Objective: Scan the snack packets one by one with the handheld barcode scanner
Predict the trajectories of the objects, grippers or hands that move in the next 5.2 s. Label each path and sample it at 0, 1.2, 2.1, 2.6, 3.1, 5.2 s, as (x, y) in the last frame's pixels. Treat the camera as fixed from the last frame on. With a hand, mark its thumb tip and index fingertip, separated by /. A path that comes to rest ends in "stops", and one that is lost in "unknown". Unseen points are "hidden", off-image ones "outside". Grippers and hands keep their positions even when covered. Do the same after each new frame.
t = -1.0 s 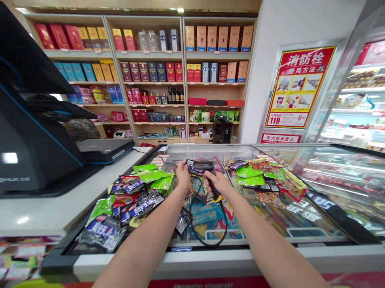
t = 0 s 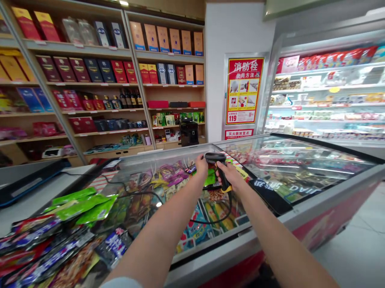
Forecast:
black and yellow barcode scanner: (220, 166) (148, 193) (155, 194) (167, 183) (220, 169) (150, 198)
purple and black snack packet: (211, 163) (218, 168) (218, 168) (218, 168) hidden hidden
purple and black snack packet: (114, 246) (117, 253) (116, 191) (136, 180) (206, 157) (224, 180)
green snack packet: (81, 206) (81, 206) (81, 206) (81, 206) (81, 206) (129, 188)
left hand: (209, 158)/(207, 154) (133, 205)/(124, 210) (116, 191)/(115, 194) (134, 178)/(133, 183) (198, 156)/(200, 159) (124, 183)/(124, 185)
right hand: (215, 162)/(217, 168) (138, 191)/(147, 194) (149, 192)/(153, 197) (159, 179)/(167, 186) (216, 164)/(219, 169) (142, 197)/(150, 200)

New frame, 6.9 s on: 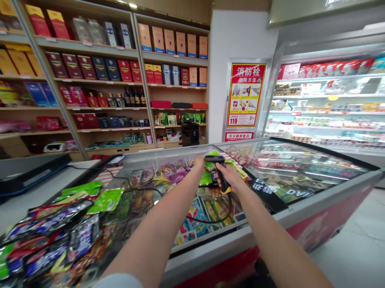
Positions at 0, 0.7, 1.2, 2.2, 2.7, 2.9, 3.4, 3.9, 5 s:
black and yellow barcode scanner: (219, 168) (197, 175) (150, 189) (153, 197) (159, 191) (175, 182) (223, 165) (218, 171) (141, 194)
green snack packet: (211, 161) (221, 167) stops
green snack packet: (106, 201) (106, 201) (114, 202) (133, 186) (138, 183) (156, 177) (213, 167) (206, 176) (244, 202)
left hand: (205, 155)/(206, 157) (173, 163)/(173, 163) (121, 201)/(110, 193) (131, 180)/(130, 183) (136, 177)/(136, 181) (154, 171)/(154, 173) (210, 160)/(209, 161) (204, 163)/(204, 163) (92, 204)/(88, 203)
right hand: (213, 164)/(217, 170) (193, 172)/(196, 178) (143, 187)/(149, 191) (145, 198)/(153, 201) (152, 191)/(157, 196) (169, 180)/(174, 185) (217, 161)/(221, 166) (215, 166)/(218, 172) (131, 193)/(140, 196)

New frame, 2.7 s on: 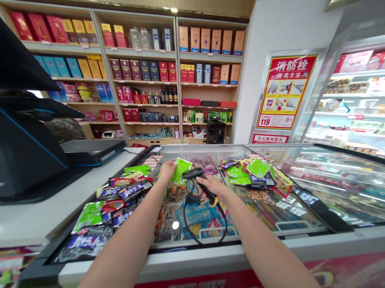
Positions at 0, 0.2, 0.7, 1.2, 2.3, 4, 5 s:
black and yellow barcode scanner: (200, 180) (216, 174) (266, 165) (259, 170) (186, 179) (201, 176) (259, 172)
green snack packet: (181, 170) (197, 166) (253, 165) (246, 173) (292, 210) stops
purple and black snack packet: (135, 190) (135, 190) (135, 190) (135, 190) (140, 188) (178, 172) (250, 177)
left hand: (176, 164)/(176, 168) (191, 162)/(191, 164) (246, 158)/(244, 159) (240, 161)/(238, 160) (145, 181)/(143, 180) (176, 168)/(176, 168) unknown
right hand: (195, 178)/(198, 184) (210, 171)/(214, 176) (261, 159)/(263, 166) (255, 165)/(258, 172) (179, 177)/(185, 181) (195, 175)/(200, 180) (256, 166)/(256, 174)

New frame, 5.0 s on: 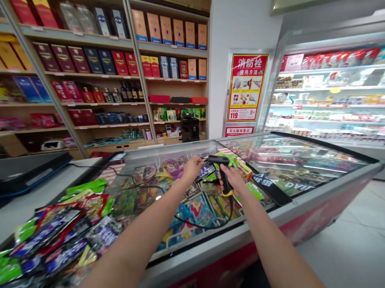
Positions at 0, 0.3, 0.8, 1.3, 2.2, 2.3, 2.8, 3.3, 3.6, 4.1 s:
black and yellow barcode scanner: (221, 170) (249, 172) (221, 175) (176, 182) (178, 183) (177, 184) (174, 186) (184, 177) stops
purple and black snack packet: (217, 174) (237, 172) (245, 186) stops
purple and black snack packet: (105, 234) (105, 234) (105, 234) (116, 225) (131, 214) (133, 212) (135, 207) (163, 168) stops
right hand: (218, 164)/(220, 171) (245, 164)/(246, 171) (218, 170)/(220, 176) (171, 178)/(176, 183) (172, 180)/(176, 186) (171, 181)/(176, 188) (168, 184)/(173, 190) (178, 175)/(183, 180) (178, 177)/(183, 182) (178, 177)/(183, 184)

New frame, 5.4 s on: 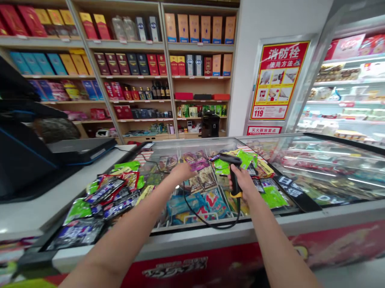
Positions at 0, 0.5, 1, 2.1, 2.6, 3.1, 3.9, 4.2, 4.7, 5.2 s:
black and yellow barcode scanner: (233, 170) (192, 166) (189, 157) (190, 166) (227, 159) (251, 166) (182, 165) (186, 164) (197, 164) (195, 170)
yellow-topped peanut snack packet: (144, 196) (157, 194) (164, 155) (170, 158) hidden hidden (254, 182) stops
purple and black snack packet: (106, 190) (106, 190) (106, 190) (106, 190) (106, 190) (106, 190) (105, 189) (109, 179) (170, 158) (174, 162)
left hand: (196, 174)/(190, 173) (154, 198)/(151, 194) (159, 152)/(161, 152) (166, 155)/(167, 156) (227, 154)/(230, 165) unknown
right hand: (229, 164)/(231, 172) (186, 162)/(191, 168) (184, 154)/(188, 160) (185, 162)/(189, 167) (226, 154)/(226, 163) (248, 160)/(248, 168) (177, 162)/(182, 167) (182, 161)/(187, 165) (193, 162)/(197, 168) (189, 168)/(194, 175)

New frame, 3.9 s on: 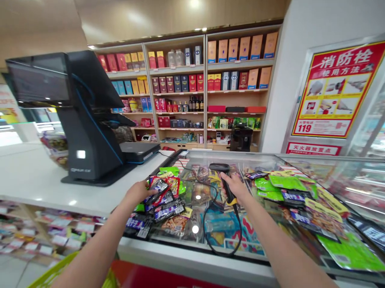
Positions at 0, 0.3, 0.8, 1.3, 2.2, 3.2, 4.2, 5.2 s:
black and yellow barcode scanner: (224, 177) (227, 176) (240, 179) (237, 184) (276, 185) (268, 186) (231, 176) (231, 178)
purple and black snack packet: (156, 187) (161, 178) (211, 167) (213, 172) (253, 174) (307, 204) stops
purple and black snack packet: (168, 210) (168, 210) (168, 210) (168, 210) (168, 210) (168, 210) (208, 164) (211, 169)
left hand: (156, 191)/(150, 189) (157, 184)/(155, 181) (210, 164)/(205, 164) (209, 169)/(206, 168) (248, 169)/(246, 168) (196, 202)/(192, 196) (201, 162)/(201, 162) (204, 165)/(206, 166)
right hand: (219, 173)/(223, 179) (224, 173)/(228, 178) (235, 175)/(238, 182) (230, 181)/(236, 189) (272, 177)/(274, 186) (263, 180)/(266, 188) (225, 170)/(229, 176) (227, 174)/(231, 181)

